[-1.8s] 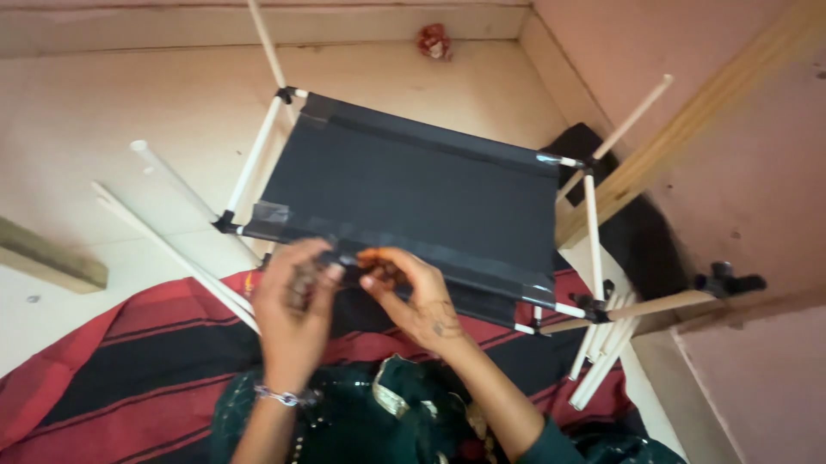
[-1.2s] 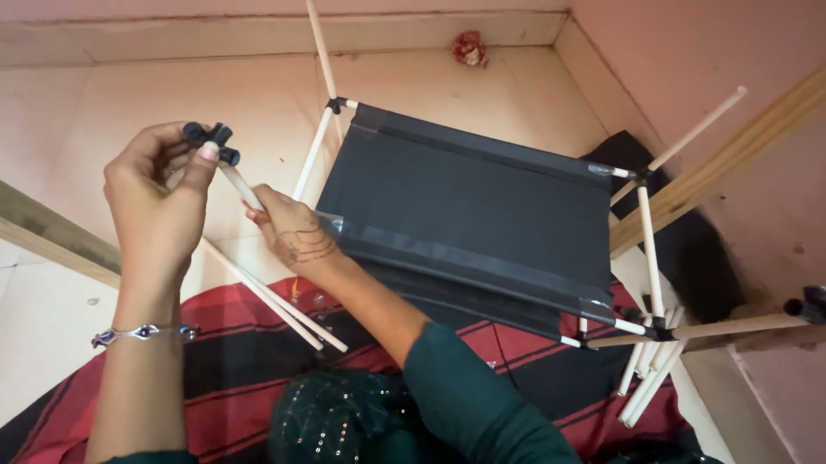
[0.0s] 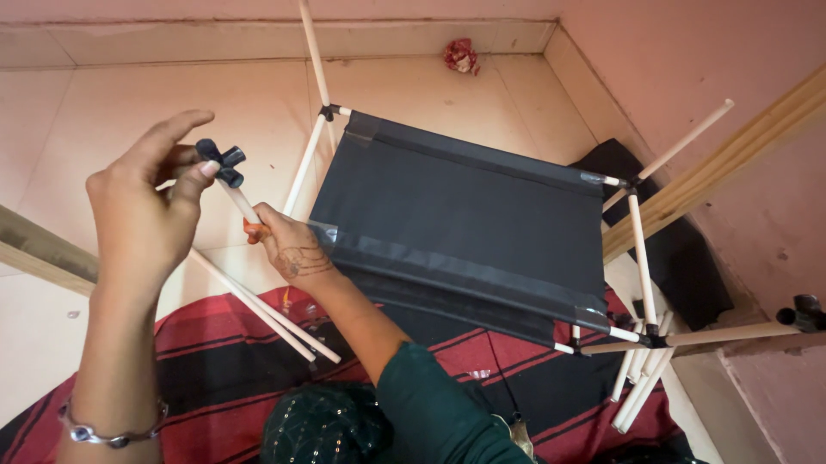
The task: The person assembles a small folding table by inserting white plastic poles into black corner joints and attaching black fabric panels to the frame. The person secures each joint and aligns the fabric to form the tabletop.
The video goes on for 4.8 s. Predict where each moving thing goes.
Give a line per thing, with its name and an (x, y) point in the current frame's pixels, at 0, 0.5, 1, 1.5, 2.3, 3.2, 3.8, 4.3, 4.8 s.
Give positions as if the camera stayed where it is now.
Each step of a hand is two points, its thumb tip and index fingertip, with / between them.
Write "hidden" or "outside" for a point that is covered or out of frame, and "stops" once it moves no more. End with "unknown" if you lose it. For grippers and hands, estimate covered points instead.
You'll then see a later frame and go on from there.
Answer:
black plastic corner joint: (222, 161) (225, 163) (225, 163) (233, 160) (233, 164) (233, 160) (229, 164) (244, 176) (244, 176)
left hand: (202, 170)/(199, 124) (216, 167)/(218, 136) (212, 163)/(209, 137) (229, 163)/(220, 135) (226, 174)/(225, 144) (237, 165)/(224, 142) (236, 177)/(209, 139) (411, 315)/(405, 288) (456, 345)/(454, 323)
right hand: (251, 224)/(253, 225) (250, 225)/(254, 225) (250, 227)/(255, 225) (252, 226)/(255, 224) (252, 226)/(254, 224) (255, 225)/(253, 218) (256, 234)/(252, 219) (400, 342)/(395, 312) (539, 370)/(533, 357)

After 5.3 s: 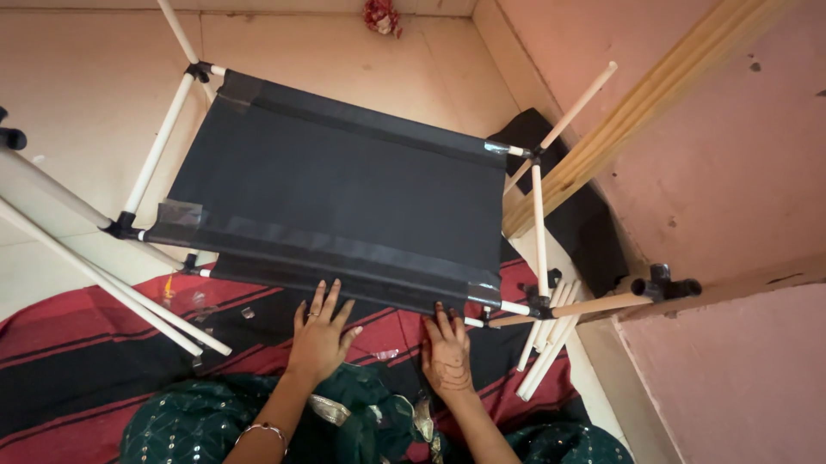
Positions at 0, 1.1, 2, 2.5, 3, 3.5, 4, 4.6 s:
left hand: (359, 329)/(350, 301) (358, 334)/(355, 310) (356, 322)/(354, 306) (352, 318)/(348, 295) (347, 312)/(348, 297) (360, 313)/(350, 299) (429, 352)/(434, 301) (425, 352)/(431, 297)
right hand: (428, 342)/(425, 316) (429, 336)/(430, 322) (430, 334)/(431, 319) (434, 332)/(437, 316) (435, 330)/(436, 310) (431, 335)/(435, 309) (435, 352)/(435, 310) (432, 368)/(430, 327)

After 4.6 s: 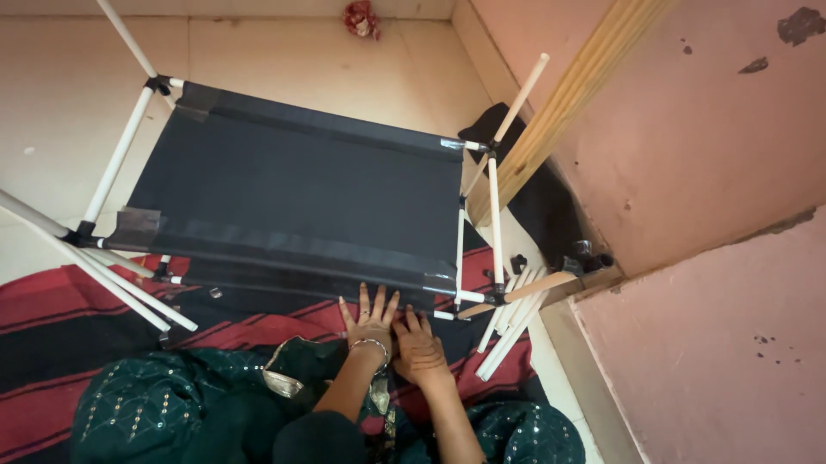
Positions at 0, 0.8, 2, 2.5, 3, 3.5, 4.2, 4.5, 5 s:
black plastic corner joint: hidden hidden hidden hidden hidden (639, 376) (392, 296) (411, 300) (423, 286)
left hand: (390, 342)/(396, 290) (415, 340)/(395, 298) (441, 359)/(443, 310) (445, 360)/(444, 309) (442, 358)/(443, 309) (438, 359)/(439, 311) (371, 296)/(370, 270) (392, 298)/(404, 274) (404, 299)/(414, 273)
right hand: (396, 358)/(394, 318) (462, 345)/(479, 329) (498, 283)/(495, 264) (499, 281)/(499, 268) (549, 269)/(556, 262) (667, 385)/(659, 369) (393, 304)/(400, 286) (399, 305)/(420, 279) (426, 293)/(432, 273)

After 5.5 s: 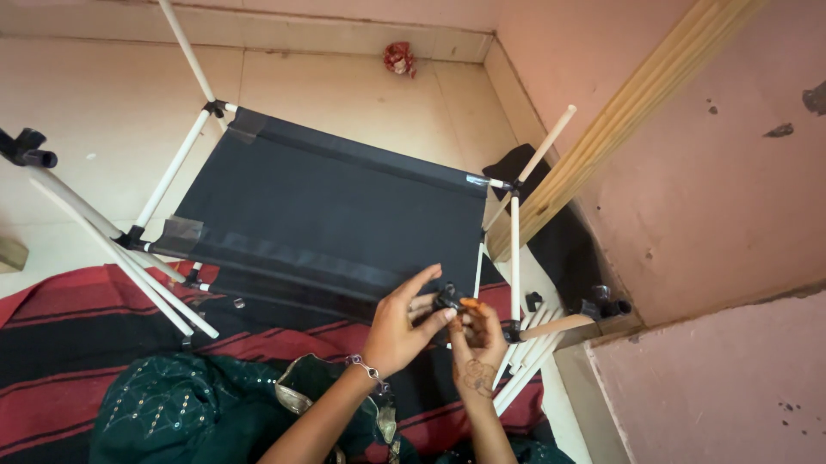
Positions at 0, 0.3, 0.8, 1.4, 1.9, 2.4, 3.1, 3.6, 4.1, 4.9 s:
black plastic corner joint: (448, 300) (453, 302) (469, 307) (506, 319) (638, 112) (592, 102) (581, 102) (580, 104) stops
left hand: (447, 312)/(438, 270) (439, 291)/(444, 279) (451, 296)/(456, 293) (458, 282)/(457, 274) (534, 162)/(539, 145) (568, 126)/(574, 117) (566, 119)/(572, 125) (565, 127)/(568, 123) stops
right hand: (450, 316)/(462, 301) (457, 315)/(475, 293) (469, 313)/(479, 298) (495, 328)/(508, 306) (639, 107)/(641, 97) (596, 94)/(590, 90) (580, 96)/(580, 96) (588, 99)/(579, 92) (583, 104)/(577, 97) (581, 102)/(574, 95)

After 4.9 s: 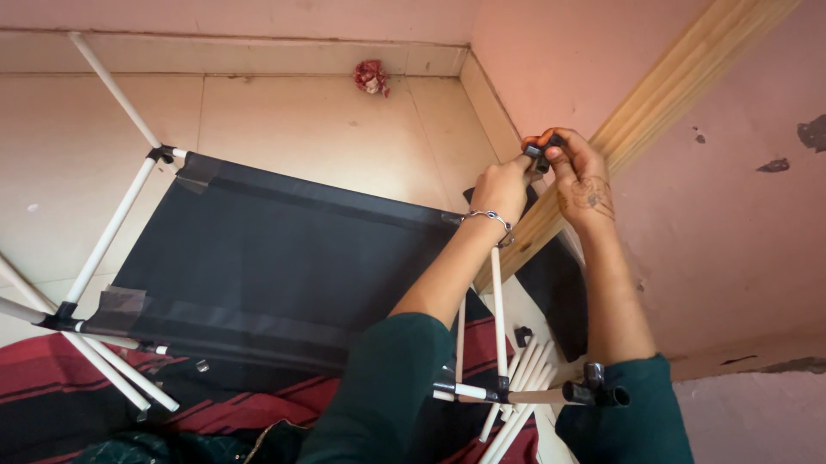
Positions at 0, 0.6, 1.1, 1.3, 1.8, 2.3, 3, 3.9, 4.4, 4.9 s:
bunch of short white poles: (519, 402) (519, 402) (519, 402) (519, 402) (519, 402) (519, 402) (519, 402) (515, 424) (510, 416) (512, 405)
left hand: (534, 171)/(535, 167) (534, 172)/(536, 164) (526, 202)/(527, 172) (507, 279)/(518, 255) outside (456, 455)/(476, 455) (459, 451)/(471, 452) (459, 450)/(468, 453) (458, 449)/(468, 454) (463, 444)/(472, 446)
right hand: (548, 146)/(541, 137) (547, 144)/(538, 142) (583, 189)/(570, 172) (595, 294)/(578, 278) (547, 393)/(543, 384) (530, 346)/(534, 326) (533, 351)/(528, 339) (526, 441)/(538, 456) (521, 413)/(525, 411) (484, 448)/(481, 441)

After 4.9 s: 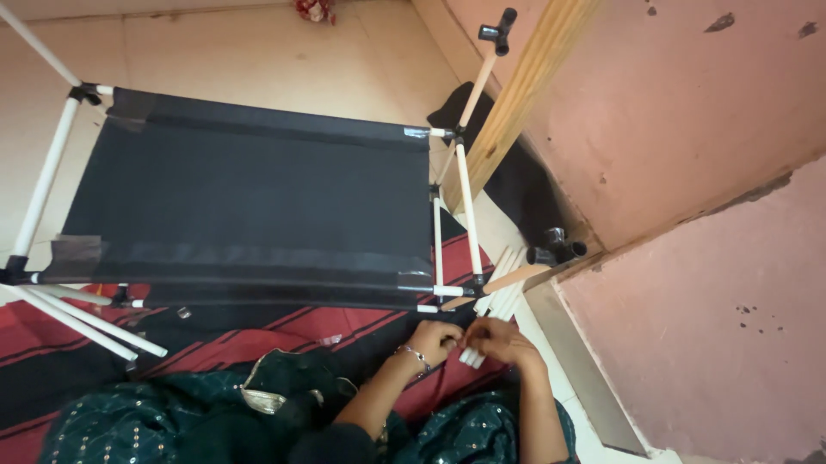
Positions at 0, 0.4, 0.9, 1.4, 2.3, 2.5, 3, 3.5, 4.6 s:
black plastic corner joint: hidden (445, 356) (366, 312) (246, 269) outside outside outside outside outside
left hand: (453, 342)/(461, 342) (425, 351)/(434, 343) (361, 329)/(358, 296) (247, 282)/(245, 259) outside outside outside outside outside
right hand: (472, 343)/(469, 338) (454, 374)/(434, 356) (375, 324)/(371, 294) (263, 288)/(252, 251) outside outside outside outside outside

